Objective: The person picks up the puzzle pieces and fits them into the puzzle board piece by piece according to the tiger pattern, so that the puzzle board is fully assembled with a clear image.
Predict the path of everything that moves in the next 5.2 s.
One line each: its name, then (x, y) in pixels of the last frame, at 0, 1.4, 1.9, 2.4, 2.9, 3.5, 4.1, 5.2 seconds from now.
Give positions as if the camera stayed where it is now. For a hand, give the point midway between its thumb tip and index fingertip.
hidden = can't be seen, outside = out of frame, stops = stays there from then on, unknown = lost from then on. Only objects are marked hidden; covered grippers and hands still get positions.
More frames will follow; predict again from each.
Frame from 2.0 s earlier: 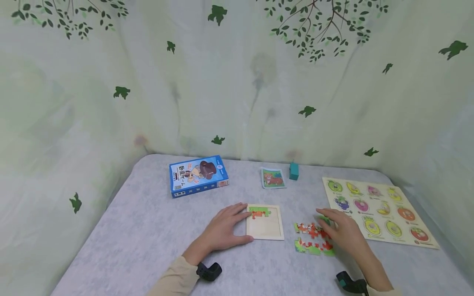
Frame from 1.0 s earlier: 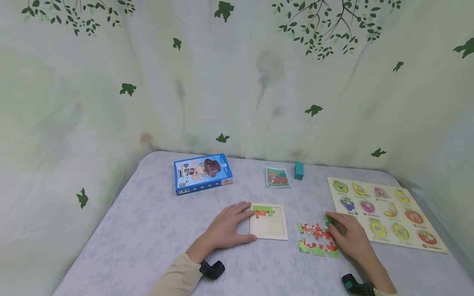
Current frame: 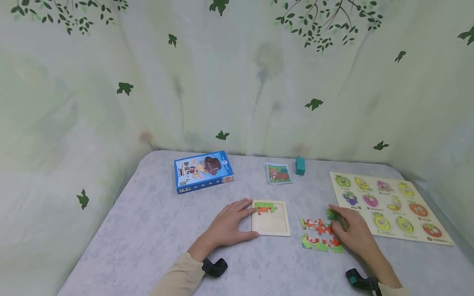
green foliage corner puzzle piece: (332, 215) (330, 213) (329, 210) (317, 207) (304, 204) (291, 203) (283, 207) (279, 209)
right hand: (323, 214) (321, 215) (320, 211) (307, 210) (295, 206) (282, 206) (273, 209) (269, 212)

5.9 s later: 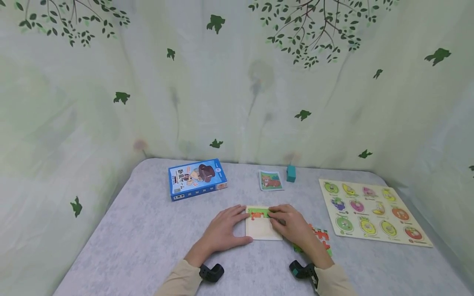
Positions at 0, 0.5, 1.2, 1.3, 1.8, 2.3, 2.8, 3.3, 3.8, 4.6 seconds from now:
right hand: (262, 217) (262, 217) (262, 219) (262, 219) (263, 216) (273, 219) (284, 223) stops

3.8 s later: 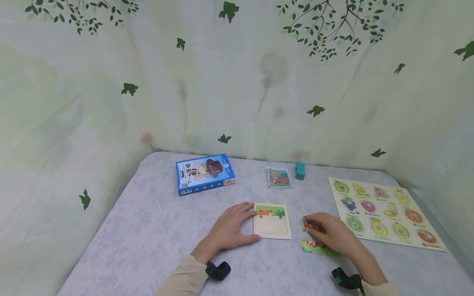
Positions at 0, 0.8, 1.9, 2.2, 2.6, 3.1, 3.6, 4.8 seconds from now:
green and orange edge puzzle piece: (307, 224) (305, 223) (291, 217) (286, 216) (279, 214) (272, 214) (266, 215) (261, 219)
right hand: (298, 225) (297, 223) (282, 219) (277, 218) (271, 216) (264, 216) (259, 217) (255, 223)

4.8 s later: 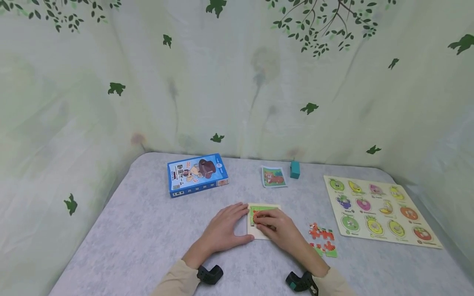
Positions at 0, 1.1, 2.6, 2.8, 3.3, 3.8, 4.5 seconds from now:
right hand: (248, 224) (249, 223) (279, 221) (284, 220) (295, 219) (301, 224) (302, 231)

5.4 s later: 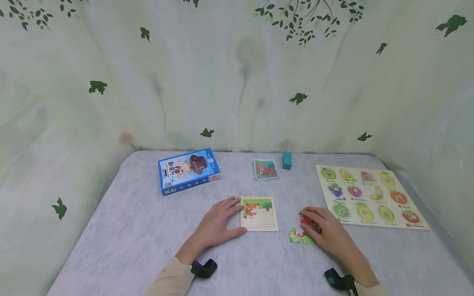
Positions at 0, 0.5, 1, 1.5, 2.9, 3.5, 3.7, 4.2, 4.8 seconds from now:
orange tiger center puzzle piece: (305, 220) (304, 219) (303, 218) (301, 217) (286, 212) (275, 210) (272, 209) (265, 212) (260, 214)
right hand: (293, 220) (293, 219) (292, 219) (291, 217) (275, 211) (265, 209) (262, 210) (254, 212) (249, 214)

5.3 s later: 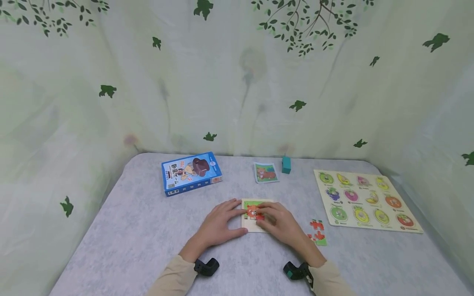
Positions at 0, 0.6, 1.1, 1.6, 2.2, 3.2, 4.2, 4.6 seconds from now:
right hand: (249, 217) (248, 218) (248, 217) (249, 217) (251, 216) (253, 215) (278, 216) (288, 217)

